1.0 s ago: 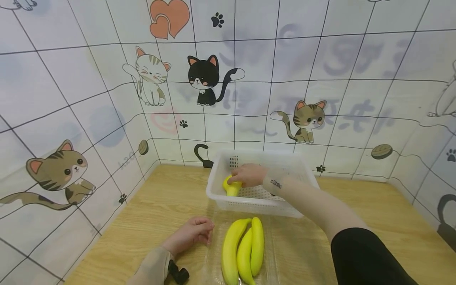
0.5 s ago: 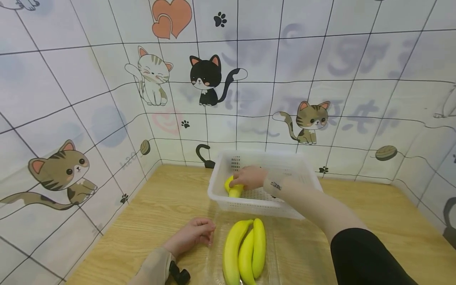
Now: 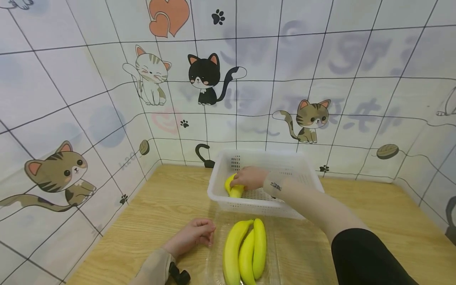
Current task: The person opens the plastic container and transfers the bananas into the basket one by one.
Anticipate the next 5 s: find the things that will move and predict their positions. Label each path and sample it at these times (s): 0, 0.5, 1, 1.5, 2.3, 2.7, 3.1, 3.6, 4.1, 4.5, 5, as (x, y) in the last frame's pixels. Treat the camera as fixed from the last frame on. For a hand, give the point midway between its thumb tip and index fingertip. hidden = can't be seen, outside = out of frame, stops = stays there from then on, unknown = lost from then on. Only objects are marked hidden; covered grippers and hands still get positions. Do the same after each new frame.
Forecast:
yellow banana: (237, 190) (239, 190) (239, 190) (240, 190) (246, 185) stops
right hand: (240, 189) (240, 190) (242, 189) (241, 188) (235, 191) (235, 213) (233, 242) (234, 256) (232, 255) (232, 252) (230, 251)

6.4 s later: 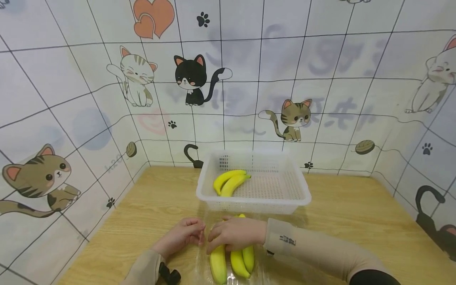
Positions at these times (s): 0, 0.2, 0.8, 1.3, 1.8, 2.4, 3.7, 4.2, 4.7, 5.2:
yellow banana: (217, 251) (217, 251) (216, 248) (215, 246) (216, 244) (216, 245) (221, 237) (223, 226) (226, 216) (229, 201)
right hand: (219, 251) (219, 250) (218, 244) (217, 243) (218, 242) (217, 243) (225, 234) (227, 224) (229, 215) (233, 201)

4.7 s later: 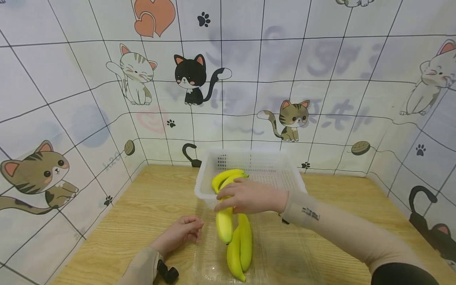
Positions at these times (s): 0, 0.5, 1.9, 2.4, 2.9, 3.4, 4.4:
yellow banana: (224, 214) (228, 199) (236, 179) (239, 176) (239, 177) (243, 181) (246, 182)
right hand: (228, 213) (232, 199) (240, 178) (242, 175) (243, 176) (246, 180) (250, 180)

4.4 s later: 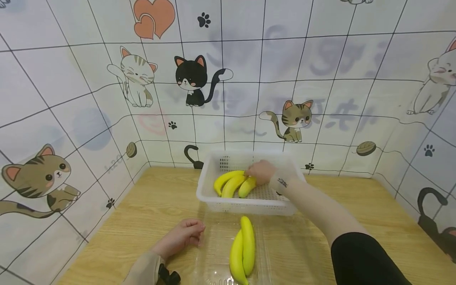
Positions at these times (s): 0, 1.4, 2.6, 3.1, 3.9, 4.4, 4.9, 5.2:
yellow banana: (249, 184) (259, 179) stops
yellow banana: (236, 256) (236, 256) (236, 256) (236, 256) (230, 259) (229, 259) (225, 261) (223, 257)
right hand: (253, 181) (255, 171) (233, 247) (235, 259) (231, 260) (232, 258) (228, 258) (227, 255)

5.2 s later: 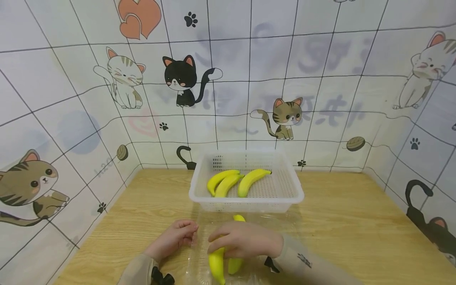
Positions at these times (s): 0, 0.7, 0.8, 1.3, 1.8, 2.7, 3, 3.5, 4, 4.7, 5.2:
yellow banana: (216, 256) (227, 245) (228, 242) (232, 238) (233, 235) (233, 235) (232, 236) (230, 239) (233, 233) (236, 216) (238, 202)
right hand: (220, 254) (230, 242) (231, 240) (236, 236) (237, 234) (236, 234) (236, 235) (234, 238) (237, 231) (241, 215) (242, 201)

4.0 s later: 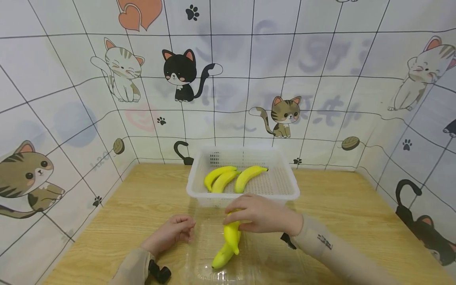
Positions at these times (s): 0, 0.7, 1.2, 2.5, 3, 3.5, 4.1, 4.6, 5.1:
yellow banana: (231, 228) (234, 212) (236, 198) (242, 175) (243, 175) (244, 183) (245, 185) stops
right hand: (235, 226) (239, 211) (240, 197) (246, 174) (245, 176) (247, 185) (247, 189) (243, 192) (242, 190)

